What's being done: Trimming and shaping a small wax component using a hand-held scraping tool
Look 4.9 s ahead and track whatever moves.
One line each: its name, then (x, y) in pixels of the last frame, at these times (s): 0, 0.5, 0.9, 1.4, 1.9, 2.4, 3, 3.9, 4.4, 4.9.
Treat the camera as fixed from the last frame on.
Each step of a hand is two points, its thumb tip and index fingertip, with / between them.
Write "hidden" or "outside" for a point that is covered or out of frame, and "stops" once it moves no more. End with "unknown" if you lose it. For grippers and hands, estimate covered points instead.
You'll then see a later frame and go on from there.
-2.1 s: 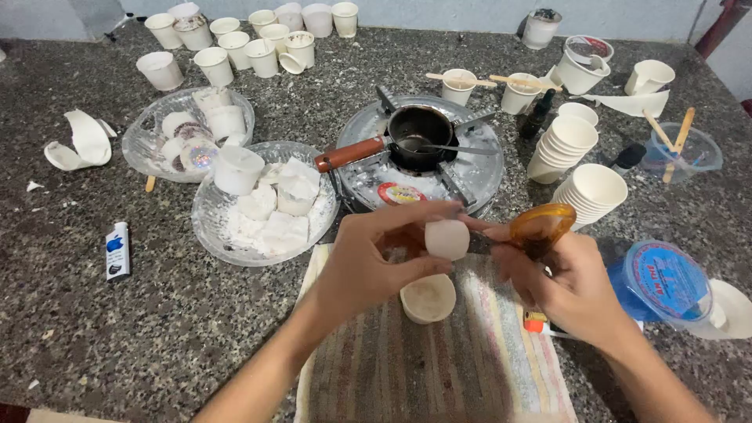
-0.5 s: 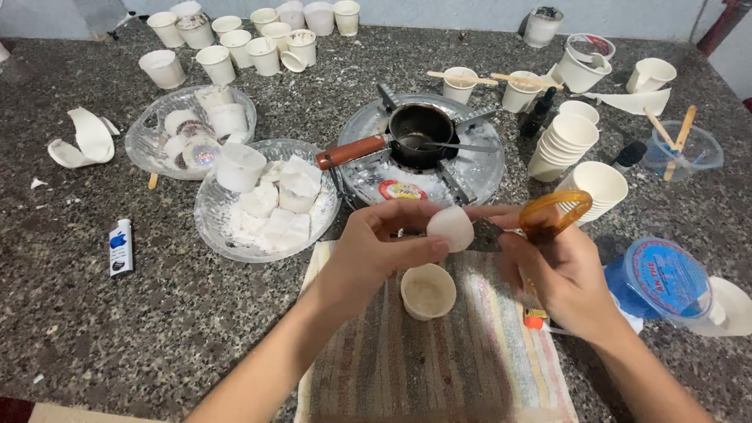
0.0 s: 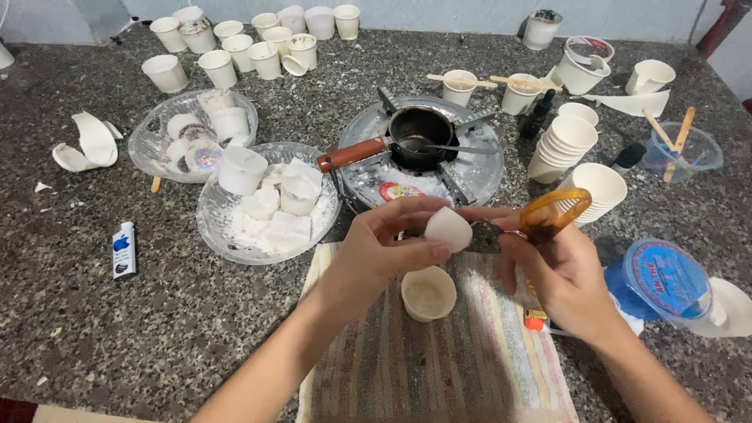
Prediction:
scissors with orange handles: (536, 234) (524, 235) (509, 243) (496, 259) (500, 259) (510, 258) (517, 266) (516, 272) stops
left hand: (445, 250)/(447, 205) (451, 261)/(450, 214) (444, 245)/(444, 216) (438, 241)/(436, 213) (437, 239)/(435, 217) (434, 233)/(450, 217) (440, 240)/(462, 238) (433, 240)/(460, 241) (431, 239)/(457, 241) (430, 239)/(455, 247)
right hand: (508, 237)/(496, 229) (500, 247)/(496, 240) (491, 257)/(481, 248) (477, 261)/(479, 256) (479, 261)/(481, 253) (488, 259)/(479, 249) (495, 260)/(480, 254) (500, 270)/(483, 255) (502, 273)/(480, 256) (502, 272)/(481, 261)

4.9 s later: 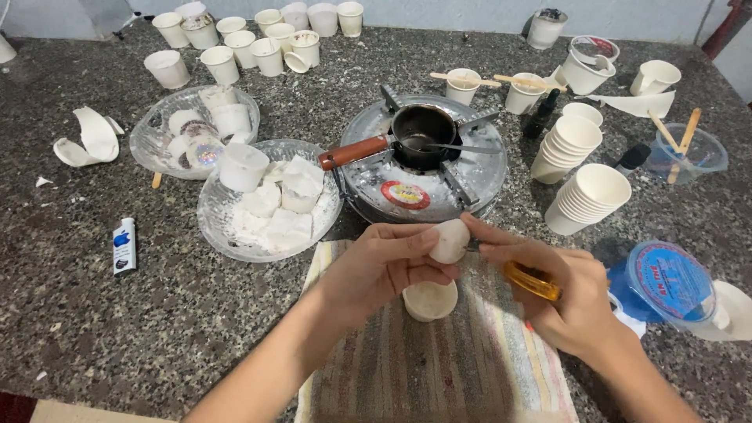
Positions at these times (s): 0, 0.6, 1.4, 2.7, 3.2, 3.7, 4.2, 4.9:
small white wax piece: (449, 241) (453, 245) (451, 245) (439, 251) (435, 244) (432, 247) (430, 245) (447, 244)
scissors with orange handles: (519, 275) (544, 276) (521, 273) (516, 275) (504, 279) (504, 266) (517, 244) (527, 253)
left hand: (434, 236)/(459, 244) (437, 244)/(458, 241) (439, 242)/(459, 242) (427, 252)/(447, 247) (425, 242)/(444, 241) (423, 246)/(442, 241) (436, 265)/(439, 233) (449, 248)/(439, 237)
right hand: (507, 270)/(486, 259) (518, 269)/(497, 269) (502, 263)/(483, 259) (493, 269)/(476, 264) (517, 300)/(465, 262) (488, 269)/(464, 260) (489, 253)/(467, 236) (489, 259)/(477, 248)

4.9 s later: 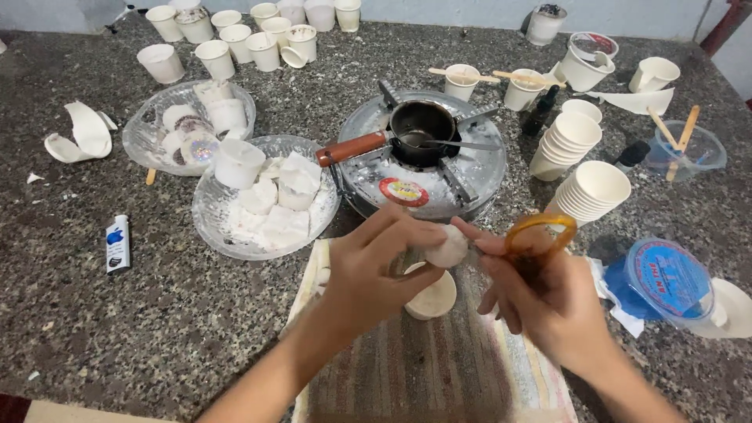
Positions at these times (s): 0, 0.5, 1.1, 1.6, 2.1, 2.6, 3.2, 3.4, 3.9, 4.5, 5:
scissors with orange handles: (529, 255) (525, 259) (524, 262) (521, 262) (510, 259) (509, 261) (508, 260) (507, 261) (503, 263) (512, 266) (504, 265)
left hand: (449, 251)/(439, 240) (444, 254)/(440, 245) (444, 257)/(439, 247) (443, 261)/(442, 247) (442, 254)/(437, 248) (434, 256)/(438, 250) (436, 261)/(441, 251) (436, 259)/(438, 257) (438, 257)/(439, 258) (443, 254)/(434, 244) (435, 251)/(430, 241)
right hand: (489, 261)/(478, 250) (486, 262)/(473, 263) (483, 262)/(471, 274) (478, 265)/(467, 259) (476, 266)/(487, 272) (474, 265)/(470, 266) (472, 261)/(494, 285) (470, 260)/(457, 302) (466, 259)/(489, 284) (474, 260)/(487, 287) (474, 263)/(482, 285)

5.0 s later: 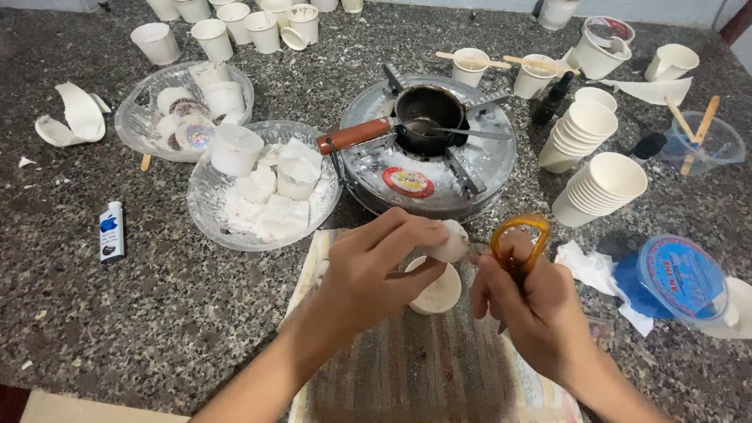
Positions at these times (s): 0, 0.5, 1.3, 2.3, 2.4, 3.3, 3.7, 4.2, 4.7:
left hand: (443, 248)/(439, 237) (444, 247)/(439, 239) (450, 238)/(439, 230) (441, 234)/(436, 228) (439, 242)/(437, 225) (438, 239)/(438, 238) (440, 243)/(439, 239) (439, 244)/(433, 229) (424, 252)/(429, 242)
right hand: (483, 260)/(492, 283) (480, 262)/(490, 287) (487, 251)/(494, 275) (477, 254)/(477, 274) (478, 252)/(478, 272) (477, 250)/(486, 278) (472, 253)/(478, 278) stops

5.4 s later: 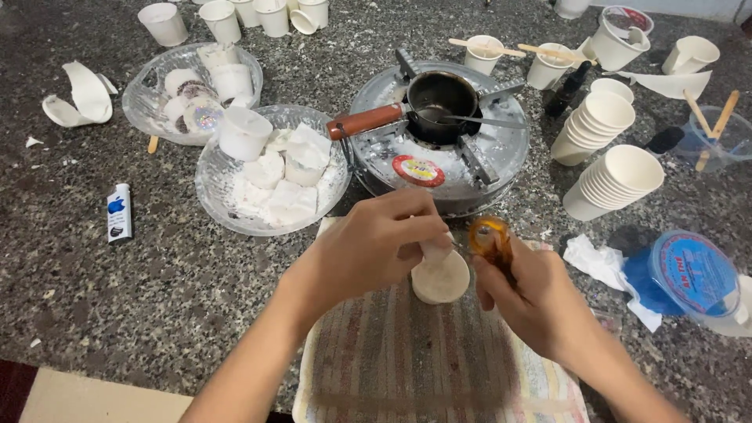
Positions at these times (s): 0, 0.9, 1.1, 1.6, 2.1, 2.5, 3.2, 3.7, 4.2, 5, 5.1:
small white wax piece: (437, 249) (442, 247) (439, 247) (434, 243) (445, 237) (458, 229) (463, 243) (464, 244) (464, 247) (458, 244) (455, 244)
scissors with orange handles: (496, 250) (504, 252) (498, 253) (476, 263) (533, 244) (540, 246) (536, 252) (536, 257) (535, 259) (519, 262) (514, 260)
left hand: (420, 235)/(435, 248) (428, 249)/(445, 238) (431, 250)/(442, 237) (437, 246)/(436, 234) (444, 258)/(461, 221) (454, 241)/(466, 212) (454, 239)/(474, 232) (454, 240)/(475, 234) (455, 242)/(478, 236) (448, 240)/(470, 229) (447, 240)/(467, 229)
right hand: (478, 262)/(489, 293) (482, 260)/(495, 301) (482, 265)/(493, 295) (468, 279)/(477, 283) (506, 248)/(530, 276) (509, 247)/(514, 290) (506, 254)/(501, 296) (506, 259)/(499, 294) (508, 260)/(501, 295) (493, 264)/(497, 292) (489, 269)/(497, 287)

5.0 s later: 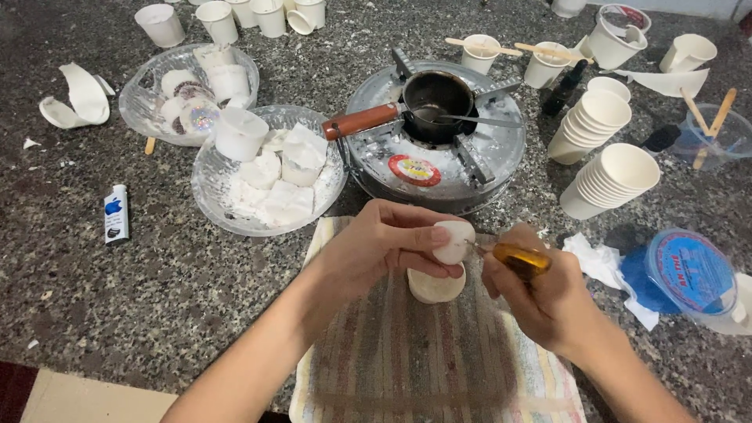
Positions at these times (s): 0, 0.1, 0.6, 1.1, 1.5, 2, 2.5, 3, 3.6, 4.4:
scissors with orange handles: (515, 258) (510, 257) (499, 258) (510, 258) (519, 241) (514, 237) (516, 237) (515, 237) (516, 236) (503, 236)
left hand: (444, 237)/(466, 227) (443, 237)/(463, 226) (442, 234)/(460, 227) (446, 234)/(468, 226) (452, 227)/(472, 214) (468, 283)/(481, 200) (465, 244)/(477, 197) (459, 251)/(462, 204) (454, 251)/(456, 208) (442, 243)/(446, 219)
right hand: (488, 261)/(493, 289) (485, 266)/(493, 284) (481, 267)/(487, 274) (483, 263)/(482, 285) (489, 244)/(492, 286) (484, 240)/(486, 275) (487, 236)/(489, 281) (486, 239)/(488, 271) (487, 236)/(497, 261) (472, 241)/(487, 284)

